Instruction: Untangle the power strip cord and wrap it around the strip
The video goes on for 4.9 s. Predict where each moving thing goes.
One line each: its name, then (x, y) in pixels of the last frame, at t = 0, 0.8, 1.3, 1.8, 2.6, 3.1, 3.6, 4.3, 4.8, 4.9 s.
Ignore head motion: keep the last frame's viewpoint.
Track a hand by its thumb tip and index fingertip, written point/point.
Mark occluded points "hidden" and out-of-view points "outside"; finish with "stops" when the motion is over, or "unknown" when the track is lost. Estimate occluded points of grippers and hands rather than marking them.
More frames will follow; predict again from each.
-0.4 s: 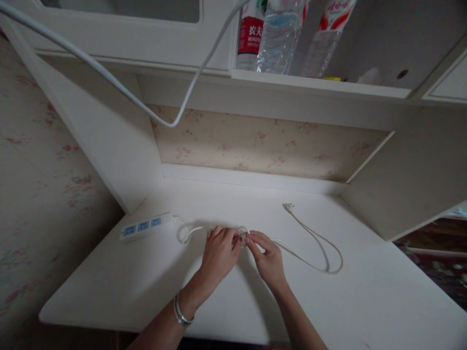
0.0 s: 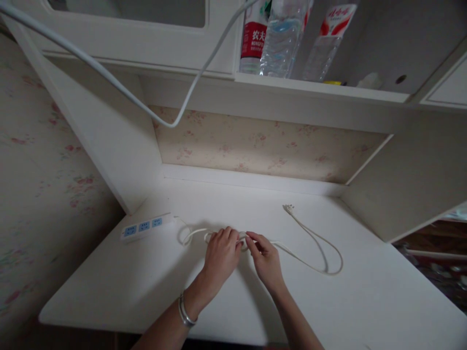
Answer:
white power strip cord: (243, 239) (242, 239) (243, 241) (237, 247) (240, 248) (239, 244) (242, 238) (237, 238) (231, 247) (230, 252)
left hand: (239, 242)/(239, 242) (237, 237)/(240, 239) (236, 233)/(233, 248) (238, 233)/(243, 246) (218, 221)/(229, 232) (232, 238)/(237, 234) (233, 227)/(233, 232) (209, 198)/(217, 200) (246, 188)/(257, 187) (259, 194)/(270, 191)
right hand: (248, 240)/(245, 235) (250, 233)/(249, 233) (256, 236)/(253, 234) (252, 235)/(247, 235) (263, 241)/(260, 242) (254, 236)/(250, 236) (263, 230)/(260, 230) (263, 234)/(263, 237) (236, 237)/(240, 225) (236, 230)/(234, 230)

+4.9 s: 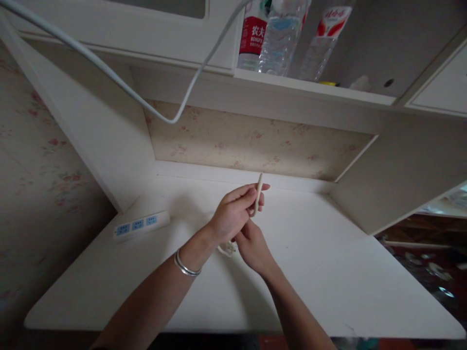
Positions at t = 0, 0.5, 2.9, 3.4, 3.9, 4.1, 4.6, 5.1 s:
white power strip cord: (228, 248) (249, 248) (225, 237) (221, 236) (223, 237) (225, 234) (228, 236) (230, 239)
left hand: (257, 190)/(268, 187) (238, 233)/(240, 224) (215, 242)/(219, 243) (219, 243)/(222, 248) (220, 239)/(218, 242) (218, 233)/(214, 238) (224, 240)/(224, 249) (222, 237)/(223, 247)
right hand: (233, 227)/(231, 227) (274, 200)/(269, 205) (272, 244)/(271, 242) (225, 239)/(222, 253) (234, 234)/(229, 245) (239, 233)/(233, 242) (242, 234)/(239, 238) (247, 236)/(244, 238)

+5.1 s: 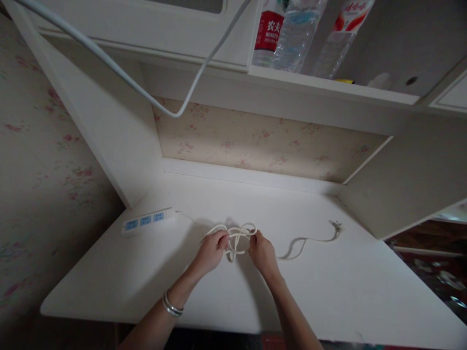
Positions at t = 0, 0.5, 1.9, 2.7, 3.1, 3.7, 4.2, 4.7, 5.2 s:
white power strip cord: (236, 238) (237, 239) (242, 235) (244, 233) (246, 234) (245, 233) (240, 236) (240, 241) (236, 251)
left hand: (229, 236)/(230, 246) (232, 239)/(230, 259) (242, 232)/(236, 243) (195, 219)/(201, 225) (215, 223)/(221, 213) (220, 212)/(215, 221) (232, 208)/(226, 221) (246, 195)/(253, 195) (268, 203)/(264, 214)
right hand: (254, 236)/(251, 238) (249, 233)/(245, 241) (255, 230)/(252, 232) (271, 233)/(269, 238) (268, 233)/(265, 238) (264, 234)/(262, 241) (256, 230)/(252, 236) (202, 280)/(203, 248) (235, 229)/(232, 224)

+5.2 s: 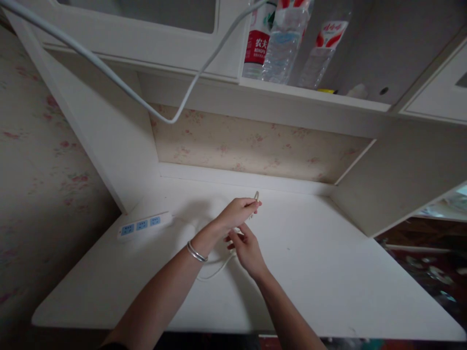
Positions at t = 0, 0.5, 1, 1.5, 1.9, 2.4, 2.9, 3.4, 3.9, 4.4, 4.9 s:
white power strip cord: (232, 251) (241, 240) (240, 235) (232, 231) (231, 231) (233, 235) (232, 235) (231, 236) (226, 234) (228, 233) (228, 238)
left hand: (261, 204)/(258, 214) (236, 220)/(242, 221) (238, 247)/(237, 244) (227, 243)/(227, 244) (229, 244)/(228, 242) (229, 244)/(229, 240) (224, 240)/(225, 240) (223, 239)/(221, 247) (219, 230)/(217, 240) (220, 230)/(225, 224) (223, 218)/(222, 220)
right hand: (231, 230)/(228, 225) (284, 209)/(283, 205) (321, 197)/(322, 193) (306, 223)/(306, 219) (289, 228)/(289, 226) (248, 243)/(244, 249) (246, 245)/(242, 243) (233, 242)/(229, 238) (229, 267)/(224, 273) (229, 262)/(223, 260) (252, 284)/(246, 286)

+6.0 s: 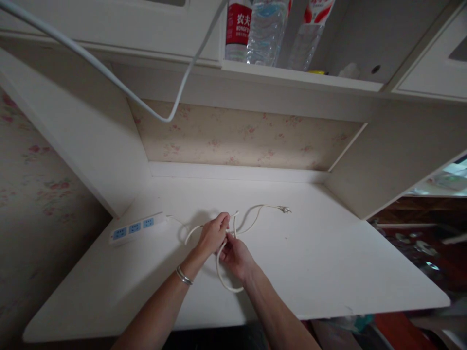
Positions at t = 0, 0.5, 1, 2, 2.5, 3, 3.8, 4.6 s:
white power strip cord: (231, 233) (230, 226) (223, 225) (225, 237) (233, 223) (228, 221) (228, 225) (228, 226)
left hand: (228, 219)/(230, 222) (227, 213)/(228, 216) (220, 209)/(221, 212) (233, 265)/(235, 265) (218, 252)/(226, 250) (205, 232)/(213, 229) (223, 215)/(222, 220) (217, 226)/(216, 227)
right hand: (226, 234)/(224, 238) (245, 252)/(242, 261) (310, 226)/(293, 222) (328, 181)/(323, 185) unknown

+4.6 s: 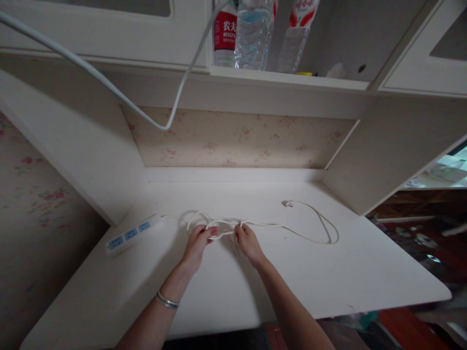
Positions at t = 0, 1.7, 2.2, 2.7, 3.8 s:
white power strip cord: (226, 228) (240, 227) (226, 226) (236, 226) (233, 226)
left hand: (214, 229)/(214, 230) (216, 206)/(218, 207) (160, 213)/(160, 211) (231, 226)/(230, 223) (206, 174)/(207, 184)
right hand: (238, 225)/(236, 234) (269, 223)/(265, 230) (274, 217)/(273, 218) (271, 219)/(267, 221) (274, 230)/(272, 223)

